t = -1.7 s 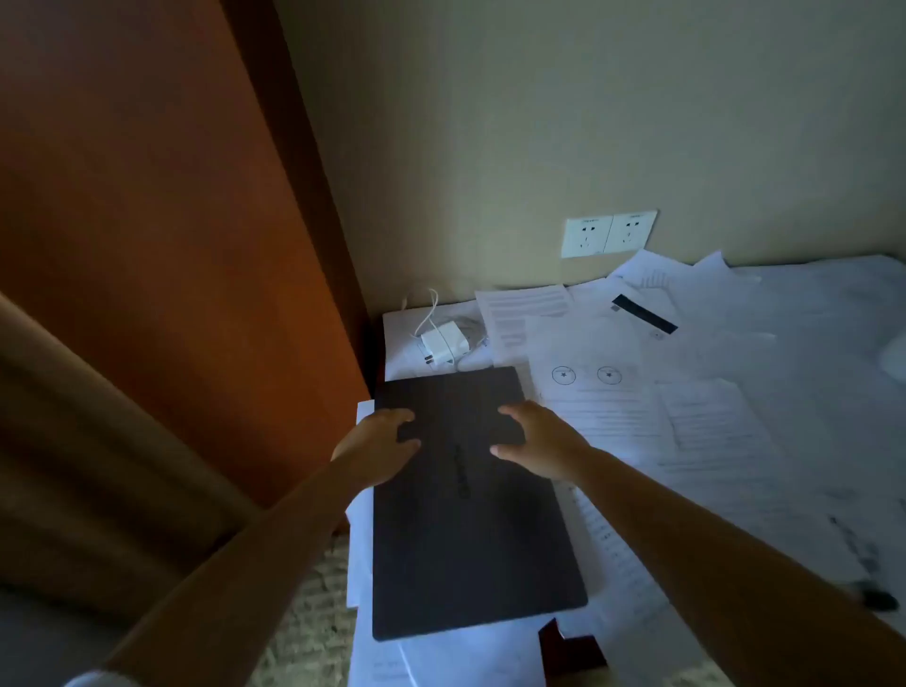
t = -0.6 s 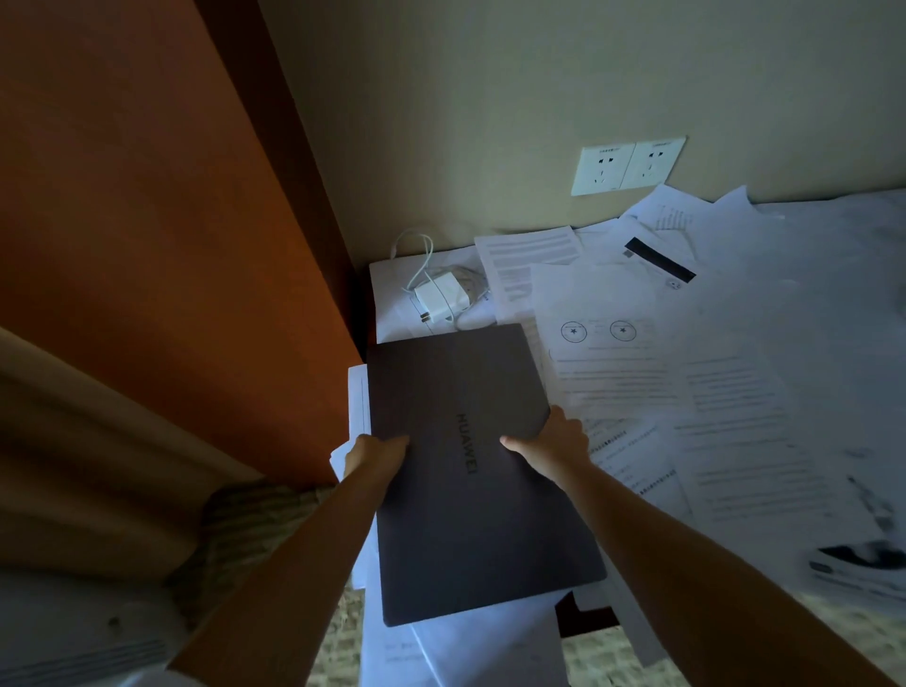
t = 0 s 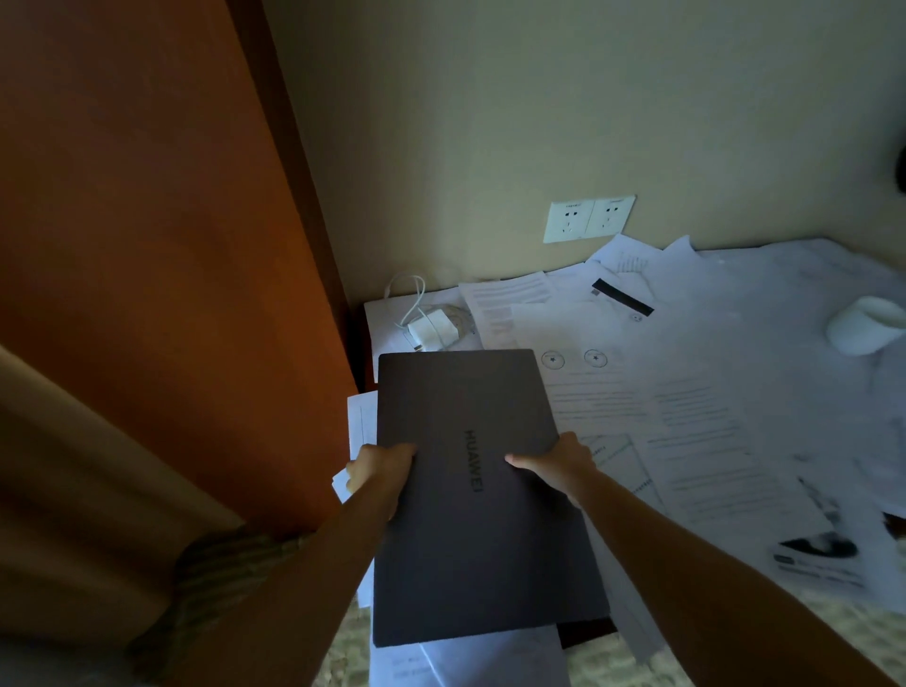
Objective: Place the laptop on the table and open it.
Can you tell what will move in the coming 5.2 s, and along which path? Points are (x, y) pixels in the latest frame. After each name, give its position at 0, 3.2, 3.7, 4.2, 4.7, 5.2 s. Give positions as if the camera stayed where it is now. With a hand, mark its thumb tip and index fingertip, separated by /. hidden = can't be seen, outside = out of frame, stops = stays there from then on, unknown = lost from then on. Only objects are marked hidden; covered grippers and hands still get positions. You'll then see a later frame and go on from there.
gray Huawei laptop: (478, 489) (674, 373) (674, 371) (699, 362) (682, 365) (669, 370)
left hand: (406, 446)/(383, 458) (652, 315)/(648, 314) (658, 356)/(654, 330) (653, 377)/(640, 370) (625, 381)/(608, 368) (603, 380)/(577, 387)

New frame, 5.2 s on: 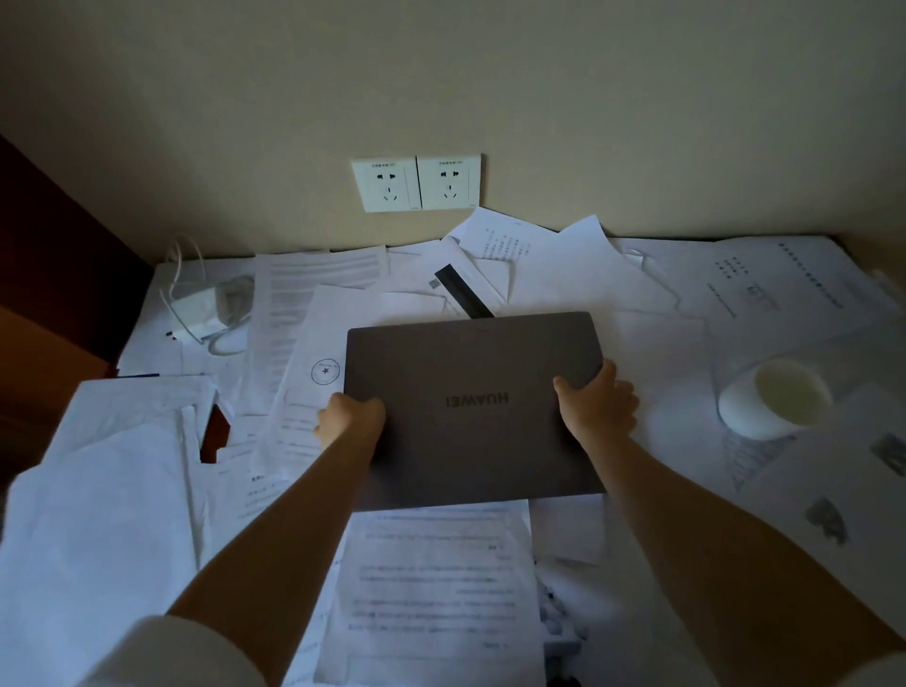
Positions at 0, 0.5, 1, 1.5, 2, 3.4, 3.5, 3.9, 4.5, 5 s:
gray Huawei laptop: (476, 408) (485, 393) (486, 403) (489, 401) (489, 402) (482, 409) (480, 407) (477, 387) (481, 356) (489, 338)
left hand: (370, 412)/(350, 411) (369, 386)/(367, 379) (366, 405)/(362, 396) (348, 423)/(365, 411) (379, 471)/(354, 434) (384, 483)/(357, 406) (385, 488)/(363, 397) (379, 488)/(369, 381) (379, 490)/(367, 381) (377, 481)/(362, 380)
right hand: (557, 376)/(610, 364) (575, 367)/(624, 369) (578, 379)/(622, 376) (512, 414)/(540, 377) (467, 492)/(445, 451) (489, 424)/(464, 383) (490, 398)/(478, 372) (477, 290)/(476, 267) (423, 244)/(482, 151) (420, 195)/(461, 114)

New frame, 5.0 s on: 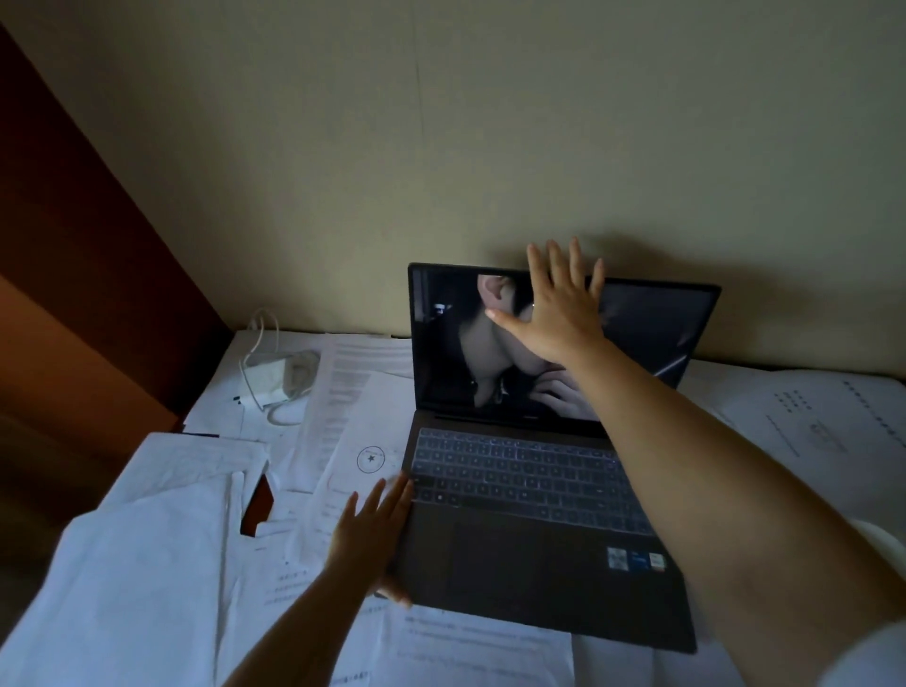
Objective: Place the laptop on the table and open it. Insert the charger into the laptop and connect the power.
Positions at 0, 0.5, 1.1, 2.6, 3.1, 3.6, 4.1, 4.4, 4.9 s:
left hand: (408, 583)/(407, 471) (399, 574)/(408, 470) (402, 573)/(405, 474) (458, 582)/(442, 480) (483, 543)/(467, 481) (480, 499)/(474, 462) (485, 496)/(476, 466) (501, 535)/(505, 520) (502, 527)/(502, 519)
right hand: (489, 309)/(534, 244) (513, 333)/(558, 271) (509, 315)/(559, 255) (555, 479)/(587, 435) (602, 519)/(637, 482) (606, 471)/(645, 446) (596, 460)/(646, 437) (603, 459)/(649, 439) (606, 462)/(647, 441)

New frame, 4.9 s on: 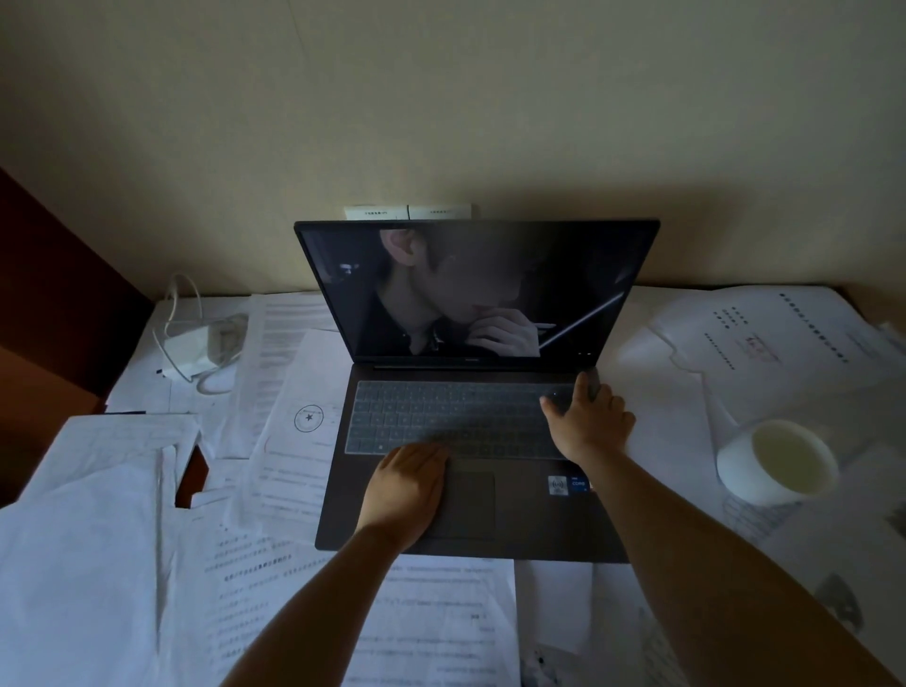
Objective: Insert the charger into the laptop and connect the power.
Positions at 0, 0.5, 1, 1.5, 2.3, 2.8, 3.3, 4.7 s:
left hand: (440, 469)/(444, 462) (439, 458)/(444, 460) (413, 484)/(400, 441) (360, 556)/(348, 434) (362, 546)/(342, 431) (378, 505)/(348, 430) (359, 486)/(355, 475) (176, 393)/(170, 336)
right hand: (546, 395)/(588, 370) (546, 395)/(585, 369) (513, 405)/(539, 360) (445, 289)/(494, 213) (438, 270)/(491, 198) (442, 304)/(483, 238) (414, 441)/(442, 378) (216, 407)/(230, 364)

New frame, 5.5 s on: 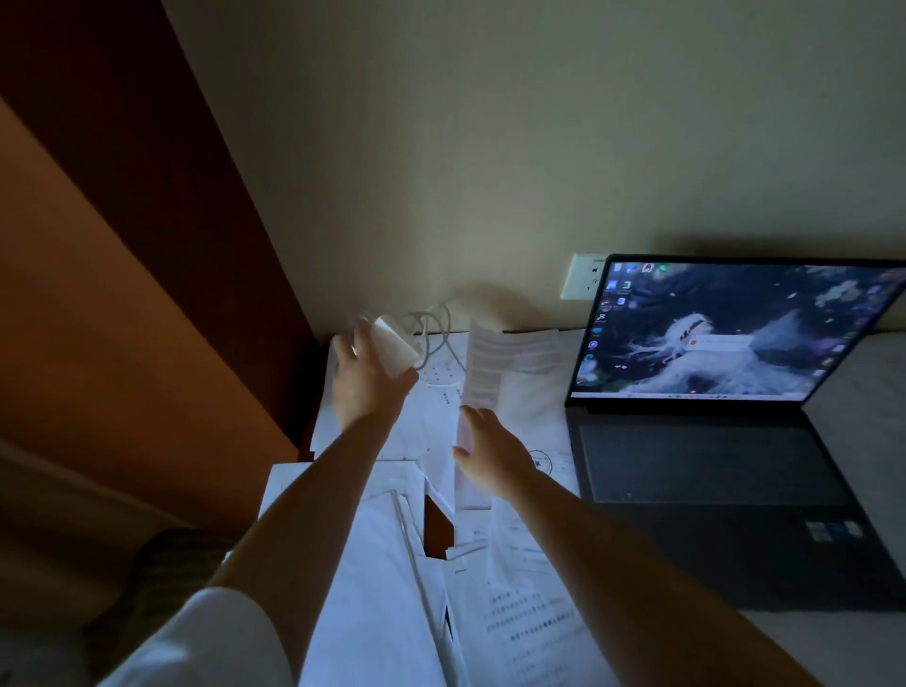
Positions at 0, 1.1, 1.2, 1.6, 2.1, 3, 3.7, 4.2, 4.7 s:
white charger with cable: (396, 346) (387, 555) (369, 546) (411, 534) (400, 568) (422, 599) (448, 616) (455, 589) (412, 560)
left hand: (412, 373)/(364, 322) (376, 544)/(374, 539) (350, 534)/(349, 530) (422, 555)/(415, 533) (403, 626)/(401, 524) (377, 587)/(410, 587) (450, 633)/(439, 672) (445, 617)/(434, 590) (398, 513)/(400, 534)
right hand: (452, 440)/(461, 400) (616, 504)/(593, 500) (634, 491)/(600, 496) (486, 554)/(523, 499) (480, 531)/(493, 547) (590, 431)/(570, 442) (588, 455)/(570, 458) (569, 498)/(562, 512) (542, 524)/(555, 516)

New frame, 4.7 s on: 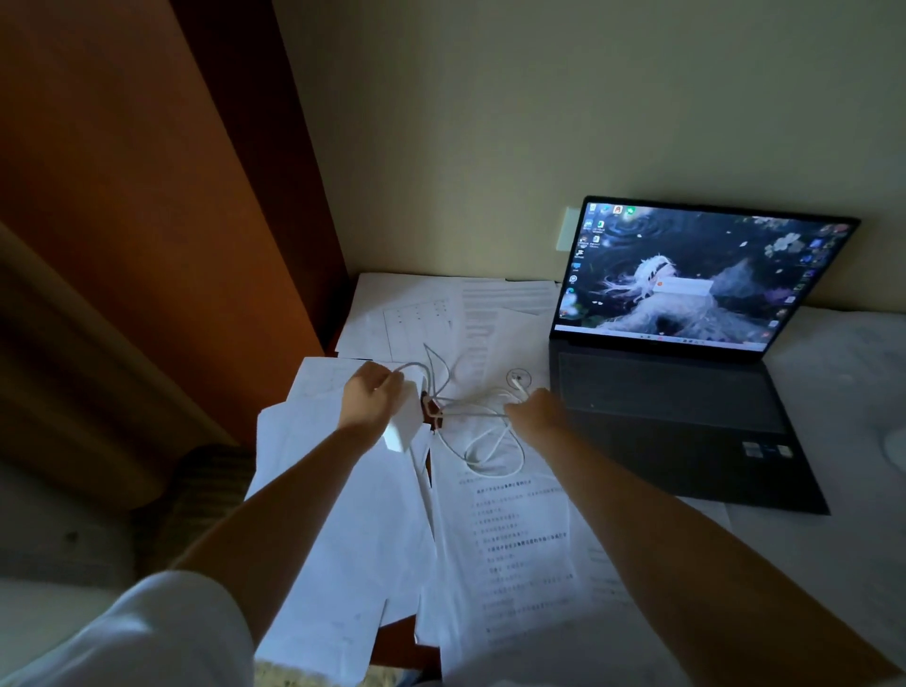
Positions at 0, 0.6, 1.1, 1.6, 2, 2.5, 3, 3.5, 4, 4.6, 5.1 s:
white charger with cable: (406, 416) (386, 439) (378, 439) (373, 437) (370, 422) (426, 395) (372, 409) (408, 389) (452, 402) (375, 412) (358, 418)
left hand: (399, 376)/(399, 392) (396, 360)/(383, 401) (378, 381)/(379, 387) (377, 365)/(381, 366) (353, 357)/(357, 360) (399, 361)/(402, 340) (487, 408)/(491, 385) (475, 368)/(480, 371) (528, 371)/(523, 373) (523, 349)/(522, 351) (533, 334)/(527, 331)
right hand: (513, 408)/(526, 409) (502, 351)/(498, 374) (532, 342)/(530, 352) (435, 369)/(422, 359) (503, 334)/(511, 323) (530, 334)/(528, 337) (529, 364)/(540, 356) (532, 365)/(536, 362) (544, 357)/(543, 349) (546, 375)/(567, 357) (550, 374)/(566, 345)

